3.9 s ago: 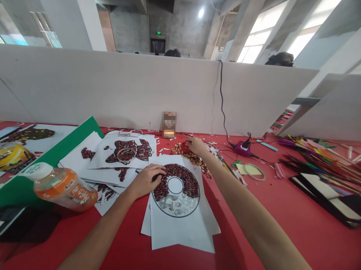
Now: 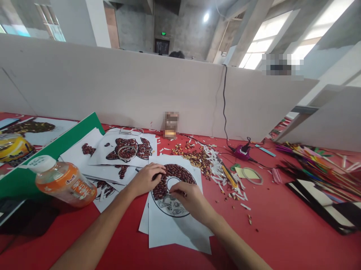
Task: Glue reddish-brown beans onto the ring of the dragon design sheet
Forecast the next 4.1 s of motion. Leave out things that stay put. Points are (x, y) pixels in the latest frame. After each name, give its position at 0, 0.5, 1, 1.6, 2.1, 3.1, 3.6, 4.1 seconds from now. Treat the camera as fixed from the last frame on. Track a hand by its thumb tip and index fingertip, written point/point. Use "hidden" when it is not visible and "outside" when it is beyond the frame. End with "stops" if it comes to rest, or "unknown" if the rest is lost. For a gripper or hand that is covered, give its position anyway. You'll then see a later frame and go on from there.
reddish-brown bean: hidden hidden hidden (187, 146) (183, 159) (170, 195) stops
right hand: (175, 189)/(171, 190) (168, 196)/(165, 196) (168, 201)/(165, 199) (190, 147)/(186, 148) (185, 160)/(182, 159) (172, 194)/(171, 196) (172, 192)/(171, 195) (172, 192)/(170, 193)

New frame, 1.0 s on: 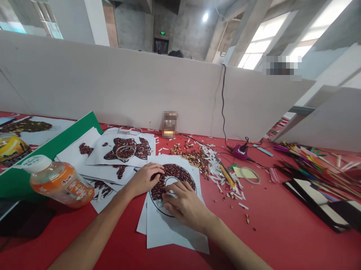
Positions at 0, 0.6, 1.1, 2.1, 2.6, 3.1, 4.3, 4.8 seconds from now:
reddish-brown bean: hidden (186, 146) (183, 158) (169, 195) (169, 193) (168, 193) hidden hidden
right hand: (167, 201)/(164, 199) (189, 147)/(186, 148) (184, 160)/(181, 159) (171, 194)/(170, 196) (171, 191)/(170, 195) (171, 192)/(169, 193) (169, 205)/(167, 201) (174, 191)/(170, 188)

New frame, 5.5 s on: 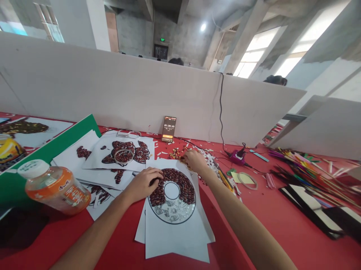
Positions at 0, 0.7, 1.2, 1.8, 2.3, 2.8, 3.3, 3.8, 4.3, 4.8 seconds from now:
reddish-brown bean: hidden hidden (178, 156) (167, 193) (154, 208) hidden hidden hidden hidden hidden
left hand: (158, 180)/(164, 180) (157, 180)/(164, 180) (157, 180)/(164, 179) (157, 179)/(164, 180) (157, 179)/(163, 179) (157, 179)/(164, 180) (157, 179)/(164, 179) (173, 185)/(171, 172) (172, 181)/(172, 172) (171, 180)/(170, 169)
right hand: (186, 156)/(185, 159) (192, 160)/(187, 160) (180, 156)/(177, 157) (171, 192)/(167, 193) (156, 207)/(155, 210) (159, 213)/(154, 212) (162, 209)/(156, 203) (184, 176)/(179, 169) (184, 178)/(177, 172) (186, 177)/(179, 173)

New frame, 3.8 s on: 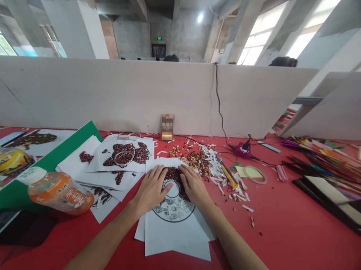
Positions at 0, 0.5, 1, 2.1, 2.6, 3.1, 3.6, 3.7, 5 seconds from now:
reddish-brown bean: hidden hidden hidden hidden hidden hidden (180, 150) (180, 150) (163, 179)
left hand: (172, 183)/(169, 170) (170, 179)/(170, 169) (170, 178)/(168, 167) (168, 183)/(172, 169) (152, 165)/(159, 165) (157, 167)/(160, 170) stops
right hand: (183, 173)/(178, 166) (183, 175)/(176, 169) (185, 174)/(178, 170) (178, 187)/(172, 172) (192, 170)/(185, 168) (195, 153)/(189, 153) (183, 150)/(180, 151) (182, 151)/(180, 152) (166, 177)/(165, 180)

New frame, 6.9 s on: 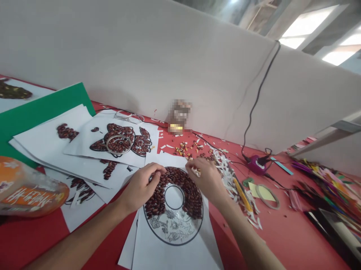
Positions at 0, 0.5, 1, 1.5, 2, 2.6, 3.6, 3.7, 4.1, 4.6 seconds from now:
reddish-brown bean: (187, 165) (168, 184) hidden hidden hidden hidden hidden hidden hidden hidden
reddish-brown bean: hidden hidden hidden hidden (189, 147) (168, 183) hidden hidden hidden hidden
right hand: (189, 165)/(187, 167) (171, 183)/(168, 185) (175, 188)/(166, 185) (193, 159)/(183, 155) (191, 148)/(188, 149) (172, 183)/(168, 184) (179, 192)/(166, 185) (182, 191)/(167, 183) (211, 162)/(203, 158) (210, 156)/(203, 154)

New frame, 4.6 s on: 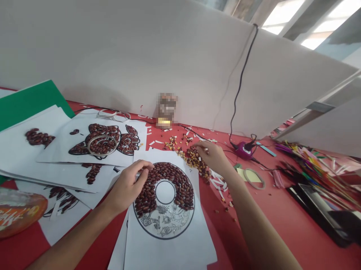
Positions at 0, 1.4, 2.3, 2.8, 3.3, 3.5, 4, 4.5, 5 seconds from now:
reddish-brown bean: hidden (178, 133) (165, 181) (163, 182) hidden hidden hidden hidden hidden
reddish-brown bean: hidden hidden hidden hidden hidden hidden hidden (150, 146) (166, 177)
right hand: (199, 147)/(192, 146) (182, 134)/(179, 136) (168, 180)/(166, 182) (168, 188)/(163, 187) (169, 187)/(164, 185) (171, 186)/(164, 182) (169, 165)/(163, 164) (154, 147)/(153, 148) (169, 175)/(166, 177)

